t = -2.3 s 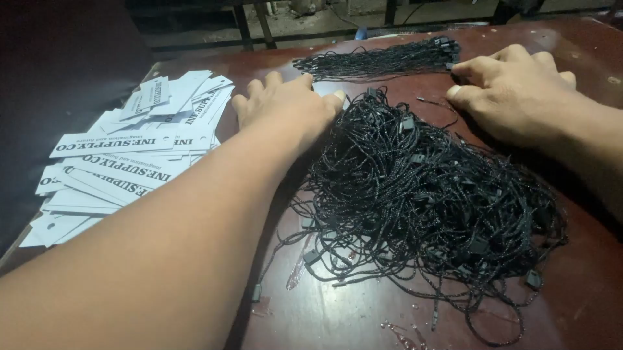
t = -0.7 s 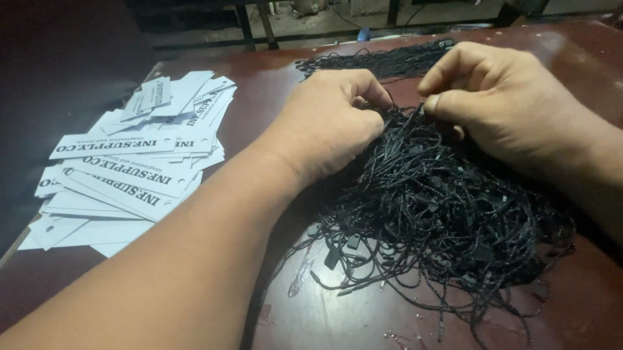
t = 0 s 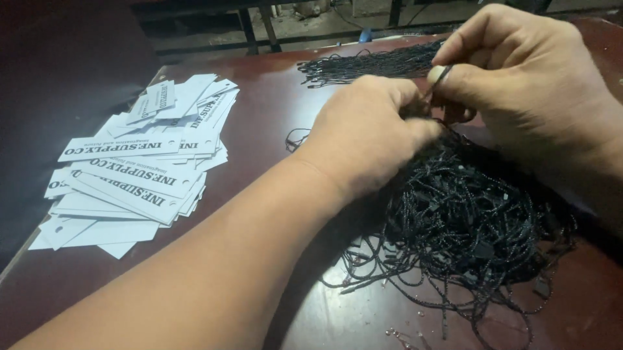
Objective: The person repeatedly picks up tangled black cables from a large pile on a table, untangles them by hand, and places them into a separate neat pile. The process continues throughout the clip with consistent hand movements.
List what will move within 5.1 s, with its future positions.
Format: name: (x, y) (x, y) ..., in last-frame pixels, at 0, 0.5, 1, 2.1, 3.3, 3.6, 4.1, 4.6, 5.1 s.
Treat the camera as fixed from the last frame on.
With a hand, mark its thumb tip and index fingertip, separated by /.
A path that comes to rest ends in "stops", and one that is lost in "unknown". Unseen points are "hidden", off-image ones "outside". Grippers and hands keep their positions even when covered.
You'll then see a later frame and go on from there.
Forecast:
black tag cord: (428, 95) (421, 76) (414, 69) (394, 77) (395, 90) (398, 92) (392, 88) (389, 81) (387, 80)
left hand: (433, 129)/(434, 128) (389, 72)/(386, 92) (359, 62)/(360, 73) (306, 67)/(300, 84) (291, 115)/(320, 86) (293, 126)/(324, 123) (320, 96)/(319, 91) (324, 97)/(312, 85) (325, 98)/(315, 97)
right hand: (432, 79)/(441, 68) (467, 74)/(470, 60) (477, 56)/(484, 50) (487, 66)/(486, 69) (485, 96)/(475, 91) (487, 94)/(476, 91) (458, 89)/(463, 80) (450, 88)/(465, 70) (439, 86)/(454, 61)

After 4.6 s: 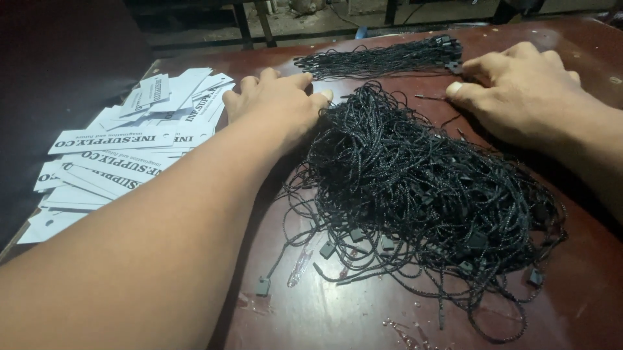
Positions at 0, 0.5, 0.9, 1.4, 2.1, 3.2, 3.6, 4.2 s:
black tag cord: hidden hidden hidden hidden (401, 100) (429, 102) (427, 94) (421, 67)
left hand: (321, 92)/(309, 81) (321, 93)/(311, 93) (367, 72)/(356, 86) (341, 57)/(317, 107) (371, 103)/(356, 116) (446, 58)/(424, 65) (420, 114)/(407, 113) (417, 97)/(404, 69)
right hand: (445, 84)/(460, 67) (435, 82)/(449, 58) (427, 78)/(437, 65) (444, 79)/(438, 70) (418, 105)/(427, 118) (441, 94)/(449, 87) (438, 78)/(439, 83) (466, 47)/(457, 47)

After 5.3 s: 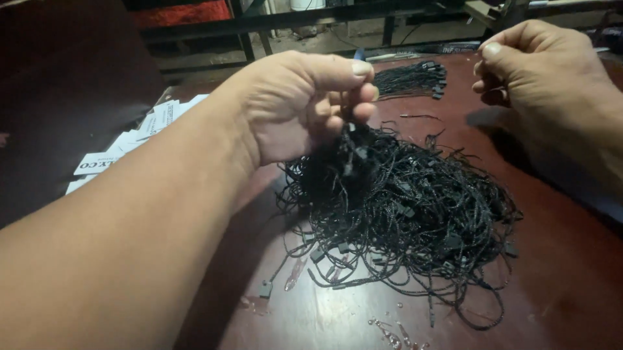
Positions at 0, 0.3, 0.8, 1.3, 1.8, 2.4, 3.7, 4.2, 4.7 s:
black tag cord: (426, 54) (404, 64) (377, 102) (372, 103) (376, 103) (375, 101) hidden hidden hidden
left hand: (371, 76)/(364, 77) (331, 65)/(327, 87) (304, 102)/(310, 109) (324, 116)/(311, 100) (327, 117)/(312, 116) (316, 90)/(313, 79) (333, 98)/(329, 113) (325, 119)/(326, 113) (302, 98)/(310, 104)
right hand: (478, 46)/(485, 54) (473, 60)/(480, 65) (449, 92)/(443, 91) (448, 101)/(431, 104) (440, 99)/(438, 95) (436, 94)/(421, 82) (421, 117)/(415, 104) (431, 119)/(426, 115) (438, 110)/(432, 108)

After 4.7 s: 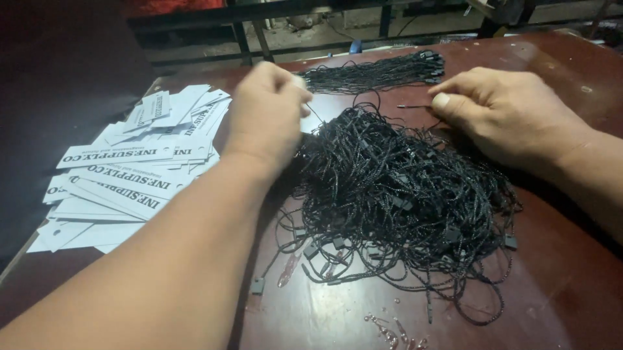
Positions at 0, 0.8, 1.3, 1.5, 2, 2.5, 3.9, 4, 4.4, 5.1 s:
black tag cord: (321, 122) (419, 81) (404, 83) (397, 80) (403, 86) (386, 80) (385, 103) (385, 104) (376, 104) (392, 86)
left hand: (297, 87)/(305, 93) (369, 120)/(366, 124) (334, 86)/(322, 116) (312, 79)/(316, 112) (331, 102)/(332, 114) (288, 61)/(296, 84) (333, 92)/(331, 85) (317, 108)/(320, 92) (290, 54)/(303, 74) (346, 80)/(346, 93)
right hand: (437, 100)/(430, 98) (469, 55)/(470, 64) (474, 59)/(478, 69) (481, 57)/(480, 68) (476, 61)/(479, 72) (478, 58)/(480, 71) (443, 91)/(446, 100) (446, 95)/(445, 102) (446, 95)/(445, 102) (445, 77)/(441, 77)

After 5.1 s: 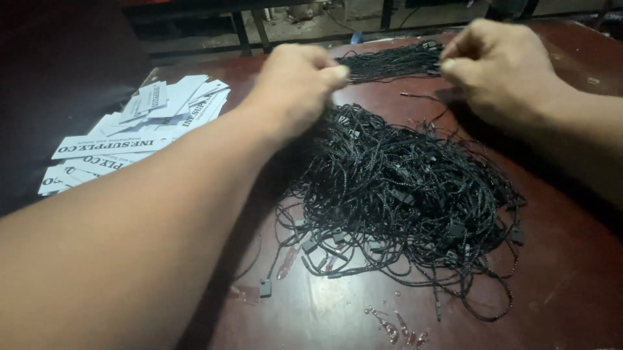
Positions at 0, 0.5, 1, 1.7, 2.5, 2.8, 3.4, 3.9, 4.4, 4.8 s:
black tag cord: (394, 77) (377, 79) (375, 88) (380, 93) (378, 93) (377, 96) (375, 95) (376, 90) (377, 88) (392, 85)
left hand: (347, 71)/(347, 85) (298, 79)/(298, 95) (288, 78)/(299, 86) (315, 71)/(312, 106) (313, 56)/(313, 108) (313, 56)/(308, 79) (319, 50)/(303, 99) (320, 49)/(298, 87) (285, 46)/(292, 95) (364, 74)/(360, 33)
right hand: (448, 67)/(444, 68) (454, 77)/(451, 76) (451, 77)/(447, 79) (460, 92)/(448, 85) (452, 87)/(442, 85) (454, 89)/(442, 82) (428, 89)/(434, 73) (432, 82)/(439, 72) (454, 90)/(463, 102) (447, 72)/(455, 83)

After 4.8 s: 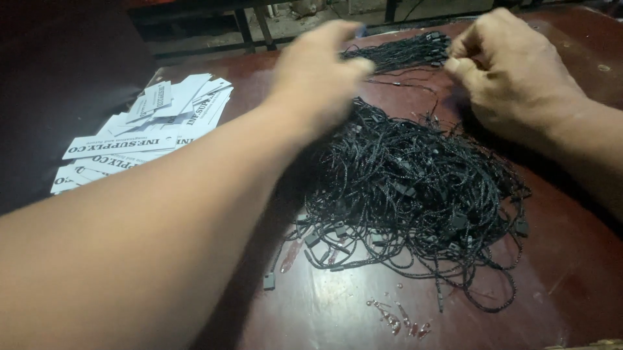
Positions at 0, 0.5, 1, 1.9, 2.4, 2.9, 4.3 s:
black tag cord: (394, 76) (380, 76) (371, 74) (370, 78) (372, 79) (373, 80) (377, 76)
left hand: (366, 65)/(361, 23) (319, 88)/(318, 97) (292, 73)/(296, 86) (290, 95)/(304, 80) (297, 92)/(309, 96) (303, 80)/(305, 108) (317, 74)/(309, 84)
right hand: (451, 60)/(459, 71) (445, 64)/(451, 70) (438, 67)/(443, 82) (449, 75)/(438, 70) (448, 77)/(439, 71) (448, 72)/(440, 71) (444, 73)/(440, 68)

